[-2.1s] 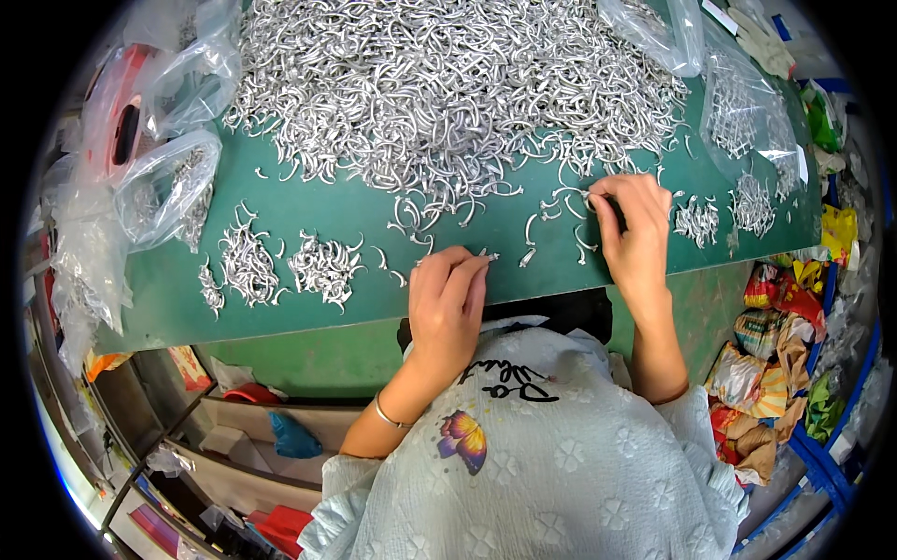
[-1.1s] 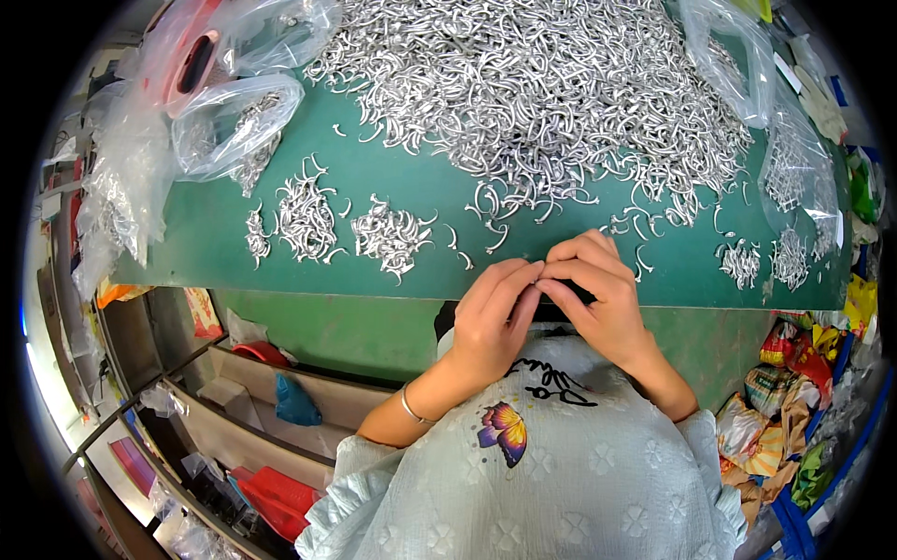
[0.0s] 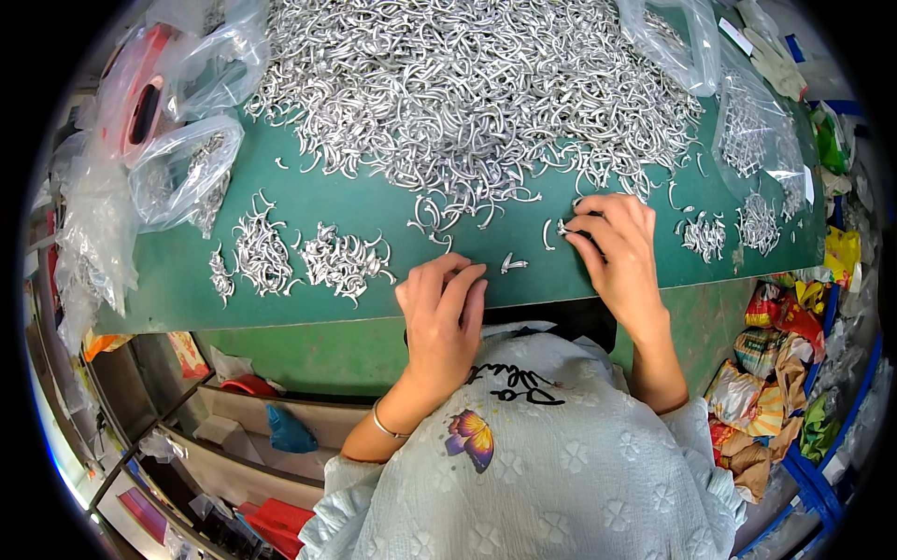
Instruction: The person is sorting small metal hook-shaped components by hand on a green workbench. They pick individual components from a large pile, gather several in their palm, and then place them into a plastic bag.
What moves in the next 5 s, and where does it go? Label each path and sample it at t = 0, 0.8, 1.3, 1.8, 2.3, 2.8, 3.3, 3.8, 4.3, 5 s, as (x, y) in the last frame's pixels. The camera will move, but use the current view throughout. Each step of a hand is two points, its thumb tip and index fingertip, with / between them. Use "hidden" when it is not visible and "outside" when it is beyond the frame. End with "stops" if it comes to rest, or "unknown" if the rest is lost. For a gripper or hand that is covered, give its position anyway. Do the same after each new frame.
left hand: (478, 288)/(481, 267) (506, 281)/(503, 250) (510, 286)/(507, 244) (517, 279)/(527, 262) (511, 284)/(520, 263) (513, 284)/(525, 257) (509, 284)/(520, 264) (510, 284)/(522, 266) (514, 287)/(520, 252) (513, 287)/(523, 259)
right hand: (573, 237)/(578, 227) (575, 233)/(578, 225) (543, 275)/(539, 261) (601, 230)/(608, 222) (601, 223)/(606, 215) (582, 241)/(586, 235) (613, 217)/(619, 205) (602, 226)/(608, 214) (525, 279)/(530, 264) (647, 206)/(650, 198)

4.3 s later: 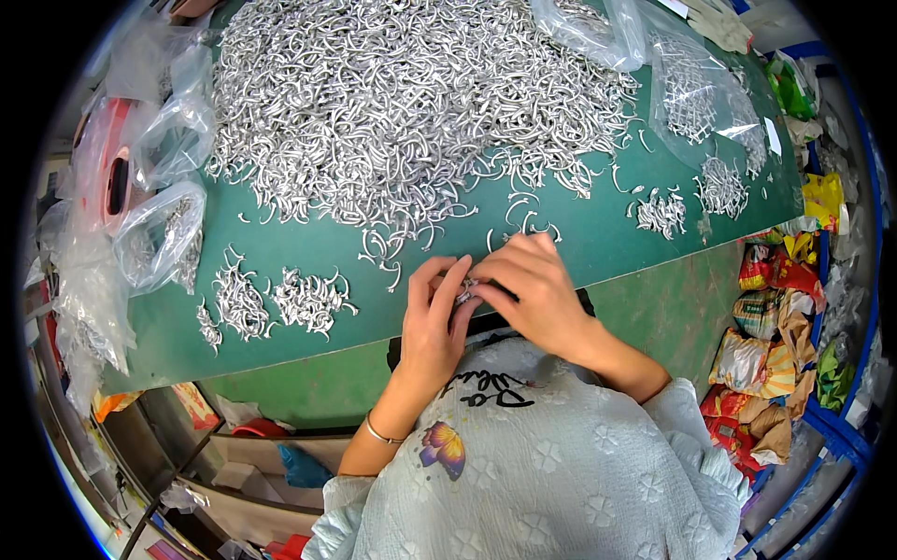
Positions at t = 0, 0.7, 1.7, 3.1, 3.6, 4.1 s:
small bunch of silver metal components: (467, 290) (470, 278) (466, 293) (693, 178) hidden hidden
left hand: (473, 299)/(469, 266) (473, 300)/(474, 271) (464, 312)/(497, 306) (453, 290)/(470, 276) (429, 277)/(417, 236) (425, 288)/(427, 249)
right hand: (479, 291)/(480, 276) (593, 195)/(594, 186) (478, 304)/(464, 281) (695, 167)/(677, 171) (604, 178)/(589, 158) (451, 221)/(448, 205)

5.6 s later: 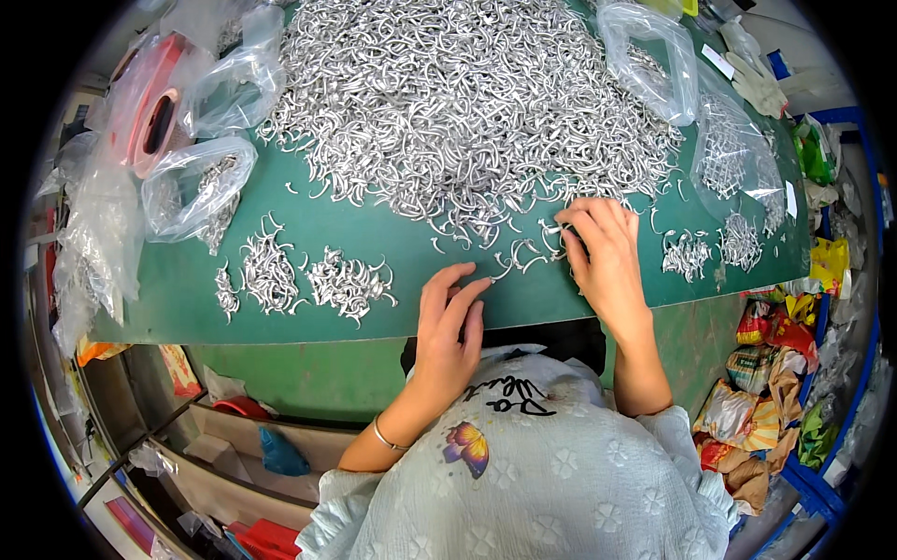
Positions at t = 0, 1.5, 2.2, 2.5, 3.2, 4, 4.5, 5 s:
left hand: (474, 306)/(486, 281) (475, 313)/(477, 295) (472, 314)/(475, 300) (471, 314)/(474, 300) (471, 314)/(474, 299) (461, 327)/(471, 299) (469, 322)/(467, 295) (476, 318)/(473, 281)
right hand: (563, 236)/(562, 219) (485, 284)/(489, 277) (506, 237)/(509, 226) (470, 246)/(472, 236) (494, 238)/(494, 235) (490, 257)/(493, 246) (498, 289)/(494, 276) (501, 270)/(485, 249)

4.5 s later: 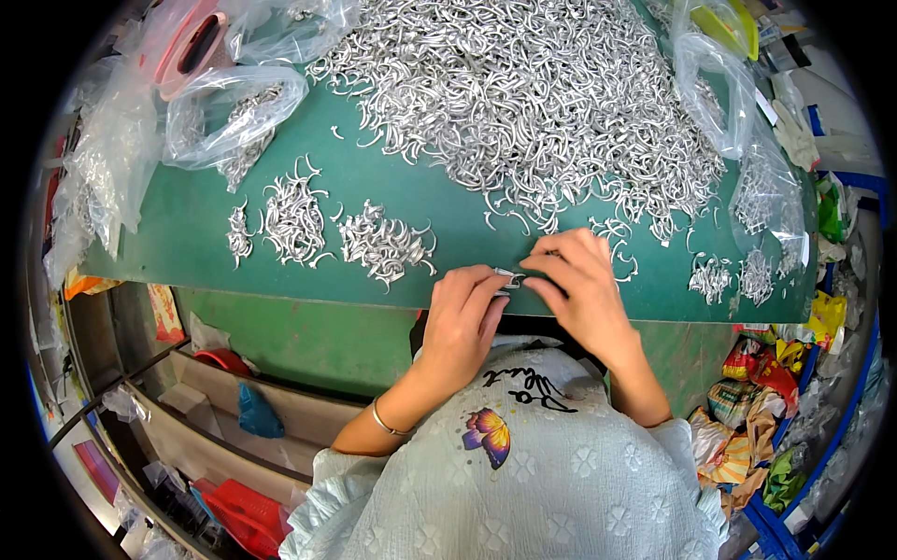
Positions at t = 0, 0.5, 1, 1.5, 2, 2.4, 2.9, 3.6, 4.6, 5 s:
right hand: (536, 277)/(536, 264) (541, 259)/(532, 235) (566, 256)/(559, 236) (538, 230)/(545, 207) (574, 225)/(576, 212) (576, 224)/(580, 215) (571, 252)/(578, 244) (710, 273)/(713, 268) (580, 232)/(585, 221) (573, 225)/(583, 216)

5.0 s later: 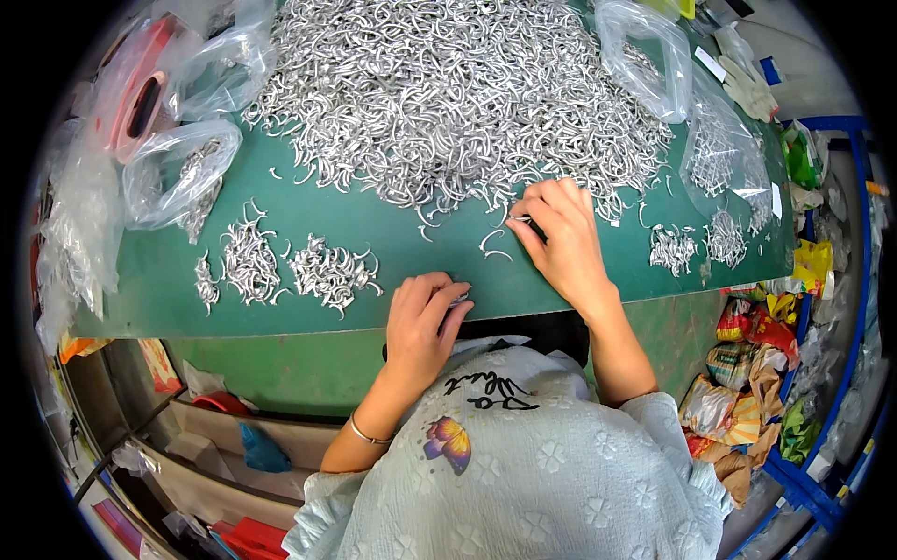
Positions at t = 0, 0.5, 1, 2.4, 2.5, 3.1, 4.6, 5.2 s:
right hand: (514, 222)/(522, 211) (539, 224)/(551, 201) (548, 226)/(556, 199) (668, 237)/(667, 222) (615, 236)/(614, 216) (514, 248)/(509, 228) (531, 231)/(533, 220) (512, 236)/(506, 233)

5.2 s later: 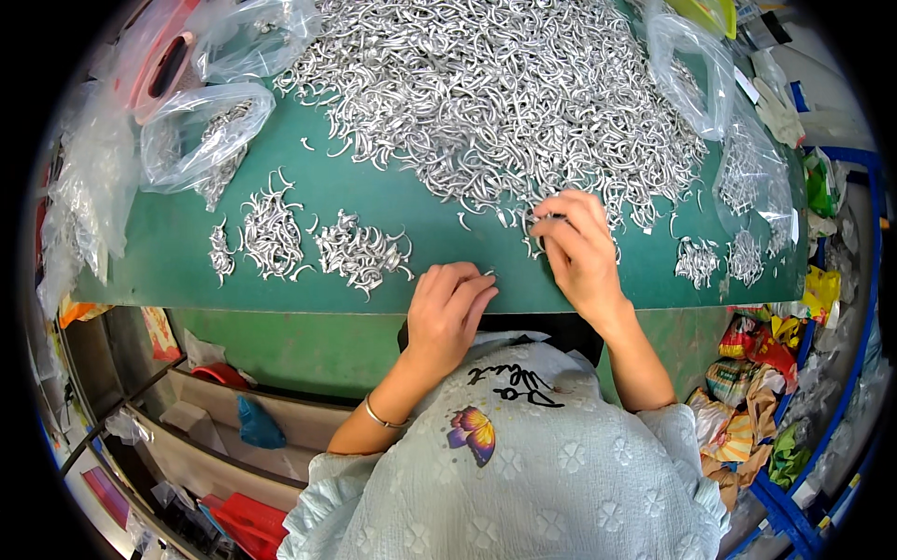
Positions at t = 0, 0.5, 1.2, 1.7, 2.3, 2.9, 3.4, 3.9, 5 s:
left hand: (487, 291)/(487, 280) (486, 289)/(486, 278) (484, 290)/(487, 278) (490, 296)/(489, 279) (491, 298)/(497, 276) (491, 295)/(499, 266) (491, 299)/(499, 282) (493, 295)/(486, 260) (491, 297)/(495, 275)
right hand: (545, 233)/(541, 229) (634, 174)/(618, 140) (565, 232)/(569, 227) (546, 247)/(552, 242) (517, 240)/(524, 235) (526, 233)/(530, 220) (561, 207)/(564, 202) (499, 275)/(498, 266) (518, 243)/(522, 231)

